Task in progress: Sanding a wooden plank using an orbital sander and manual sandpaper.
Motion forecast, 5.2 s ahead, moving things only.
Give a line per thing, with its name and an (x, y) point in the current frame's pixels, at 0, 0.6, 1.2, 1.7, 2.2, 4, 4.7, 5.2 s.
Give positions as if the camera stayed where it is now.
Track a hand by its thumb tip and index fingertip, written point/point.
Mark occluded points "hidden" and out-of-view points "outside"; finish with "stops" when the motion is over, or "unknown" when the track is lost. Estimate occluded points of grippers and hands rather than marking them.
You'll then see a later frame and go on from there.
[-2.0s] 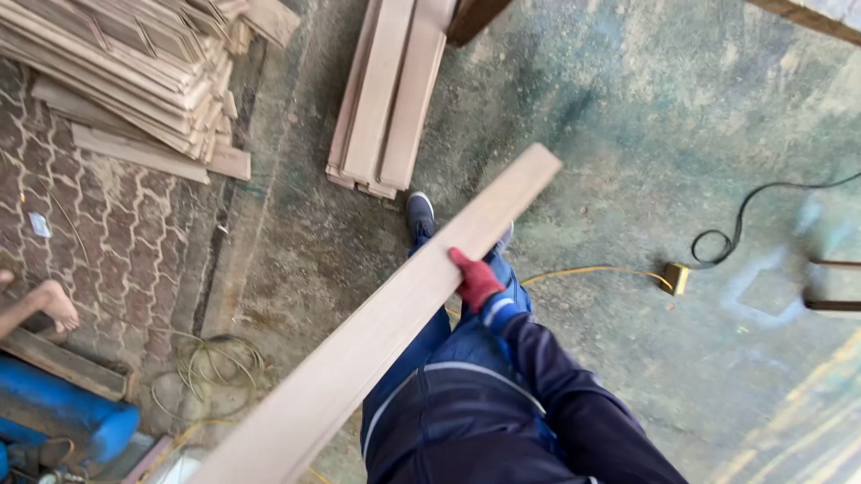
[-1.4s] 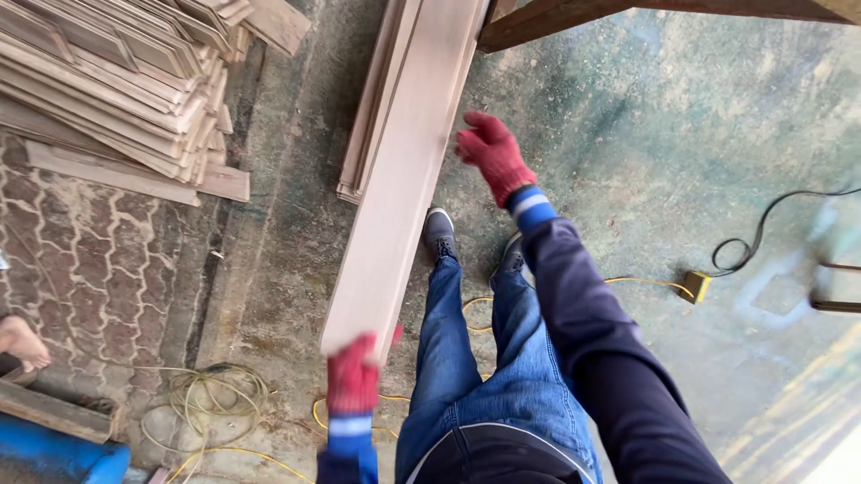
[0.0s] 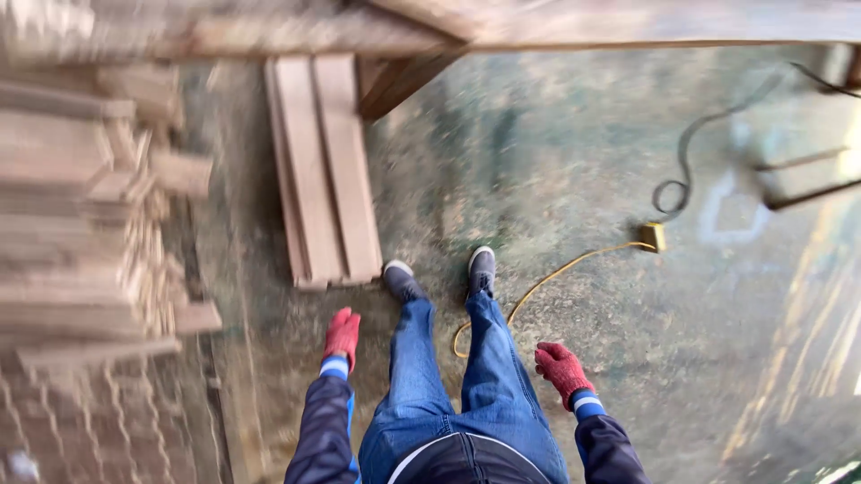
long pale wooden plank: hidden (749, 55) (749, 55) (749, 55) (787, 47) (533, 27) (351, 52) (380, 11)
left hand: (357, 315)/(350, 308) (402, 171)/(397, 163) (771, 20)/(753, 17) outside outside outside outside outside
right hand: (540, 353)/(536, 348) (578, 305)/(571, 309) outside outside outside outside outside outside

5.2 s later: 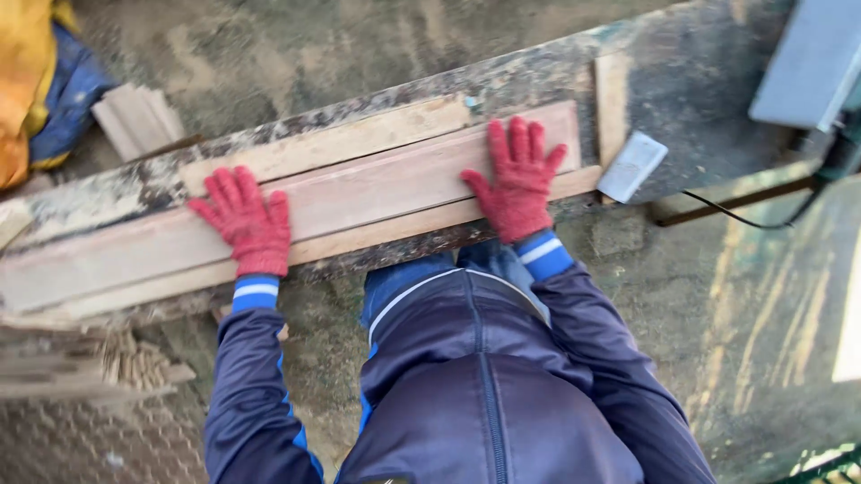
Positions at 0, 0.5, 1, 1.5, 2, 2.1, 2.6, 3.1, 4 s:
long pale wooden plank: (303, 204) (317, 213) (391, 183) (374, 190) (332, 253) (334, 242) (317, 235) (389, 166) (389, 166)
teal electric orbital sander: (823, 74) (823, 74) (823, 74) (823, 74) (823, 74) (823, 74) (823, 74) (851, 94) outside
left hand: (283, 194)/(243, 168) (299, 191)/(257, 165) (320, 169)/(262, 159) (89, 275)/(60, 295) (53, 322)/(39, 355) (43, 328)/(30, 348) (80, 297)/(23, 318) (389, 222)/(373, 215) (615, 230)/(604, 216)
right hand: (459, 173)/(490, 121) (479, 159)/(504, 112) (522, 177)/(539, 143) (503, 181)/(530, 144) (461, 175)/(494, 137) (463, 172)/(501, 137) (500, 173)/(519, 141) (857, 179)/(856, 181) outside

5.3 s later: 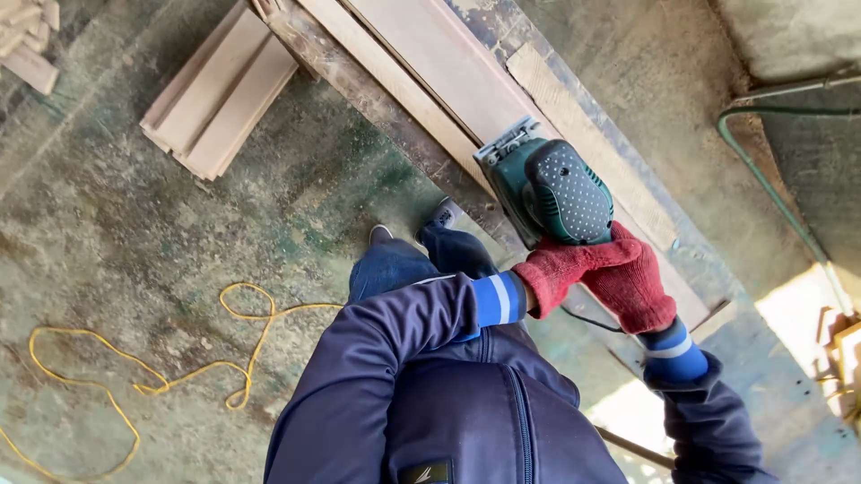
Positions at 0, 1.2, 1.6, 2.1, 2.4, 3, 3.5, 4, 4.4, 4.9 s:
teal electric orbital sander: (552, 188) (538, 146) (487, 80) (427, 71) (452, 7) (466, 60) (564, 170) (551, 174) (439, 90) (366, 30)
left hand: (655, 233)/(606, 231) (608, 183)/(590, 186) (575, 122)/(542, 115) (520, 106)/(500, 105) (533, 58)/(510, 59) (544, 103)/(525, 105) (636, 221)/(605, 211) (627, 222)/(593, 194) (528, 125)/(509, 119) (450, 58)/(442, 57)
right hand: (572, 261)/(593, 242) (566, 202)/(579, 182) (511, 131)/(528, 126) (483, 106)/(476, 103) (500, 55)/(489, 54) (509, 102)/(499, 98) (578, 220)/(591, 204) (559, 222)/(581, 207) (470, 136)/(476, 130) (412, 63)/(408, 70)

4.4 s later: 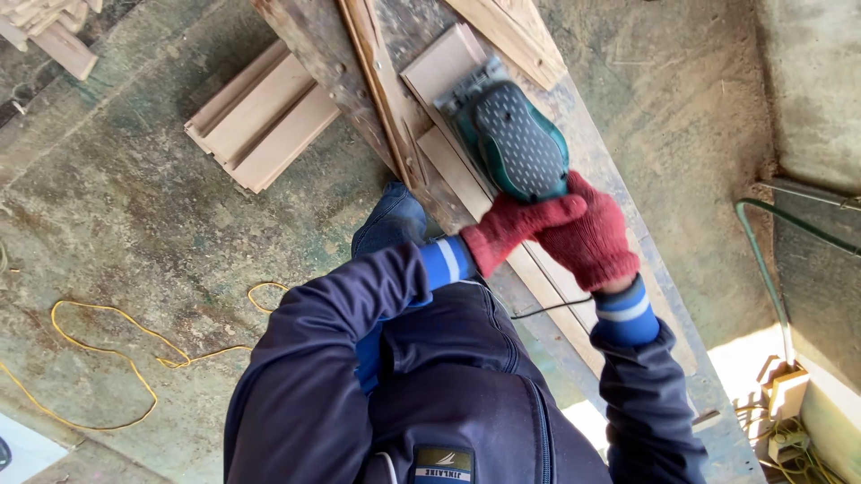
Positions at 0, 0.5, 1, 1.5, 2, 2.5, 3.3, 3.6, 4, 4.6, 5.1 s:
teal electric orbital sander: (509, 134) (458, 69) (545, 177) (642, 263) (588, 206) (477, 73) (519, 147) (575, 193) (620, 264) (533, 170) (439, 65)
left hand: (599, 196)/(567, 174) (544, 121)/(522, 106) (625, 247)/(601, 220) (681, 340)/(671, 314) (644, 286)/(624, 256) (560, 128)/(538, 113) (598, 206)/(576, 187) (658, 259)/(628, 237) (695, 336)/(656, 301) (619, 232)/(586, 203) (498, 115)/(503, 85)
right hand: (549, 201)/(550, 192) (519, 129)/(503, 127) (588, 242)/(583, 235) (649, 320)/(652, 314) (589, 265)/(607, 254) (526, 141)/(513, 137) (563, 216)/(555, 205) (601, 269)/(609, 249) (628, 342)/(646, 303) (554, 251)/(567, 216) (467, 133)/(473, 97)

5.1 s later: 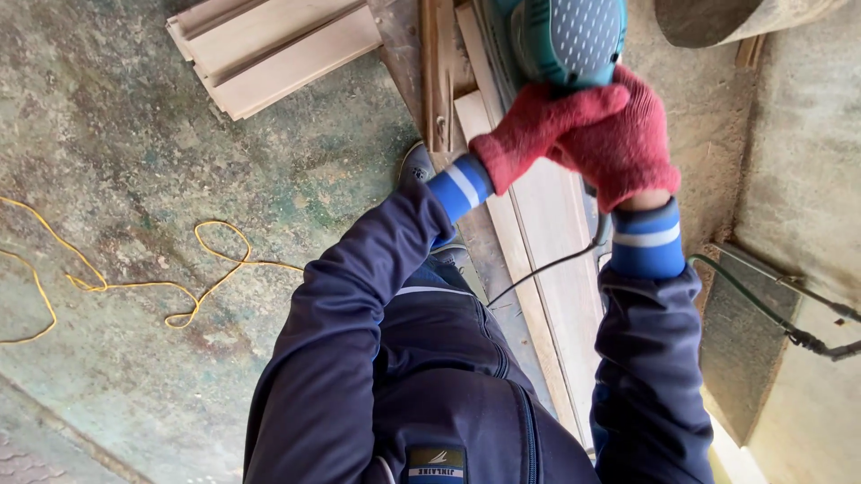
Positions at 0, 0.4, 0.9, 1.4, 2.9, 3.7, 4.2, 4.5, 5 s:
teal electric orbital sander: (558, 38) (548, 74) (553, 47) (577, 115) (602, 200) (563, 31) (565, 110) (573, 179) (613, 283)
left hand: (611, 108)/(608, 81) (599, 167)/(598, 131) (606, 110)/(603, 87) (643, 184)/(611, 176) (656, 277)/(629, 261) (615, 111)/(616, 92) (627, 187)/(592, 173) (635, 260)/(595, 237) (670, 387)/(632, 334)
right hand: (557, 118)/(576, 83) (545, 179)/(575, 123) (547, 122)/(571, 77) (601, 183)/(590, 174) (610, 266)/(613, 258) (557, 115)/(582, 83) (581, 184)/(579, 177) (596, 252)/(586, 240) (611, 355)/(614, 345)

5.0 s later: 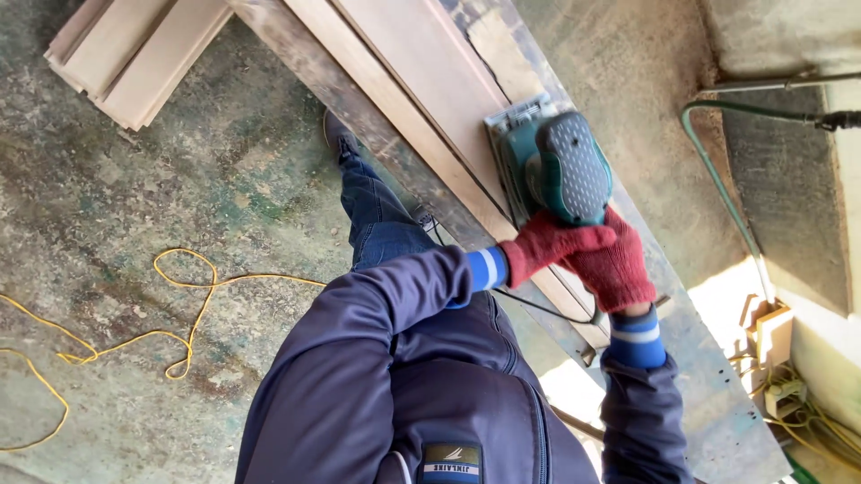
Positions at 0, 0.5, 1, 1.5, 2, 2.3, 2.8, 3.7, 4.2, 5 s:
teal electric orbital sander: (556, 164) (590, 237) (516, 120) (520, 97) (596, 196) (628, 233) (549, 192) (605, 232) (629, 276) (538, 175)
left hand: (633, 233)/(598, 211) (646, 287)/(616, 299) (578, 182)/(559, 164) (574, 158)/(560, 151) (657, 260)/(628, 252) (682, 304)/(656, 302) (609, 259)/(588, 237) (643, 312)/(632, 290) (672, 359)/(631, 341) (538, 239)/(541, 237)
right hand: (573, 227)/(578, 222) (593, 296)/(602, 292) (534, 178)/(540, 173) (559, 155)/(547, 150) (612, 267)/(617, 243) (634, 301)/(633, 300) (575, 248)/(579, 244) (597, 308)/(615, 282) (608, 324)/(618, 328) (565, 254)/(566, 234)

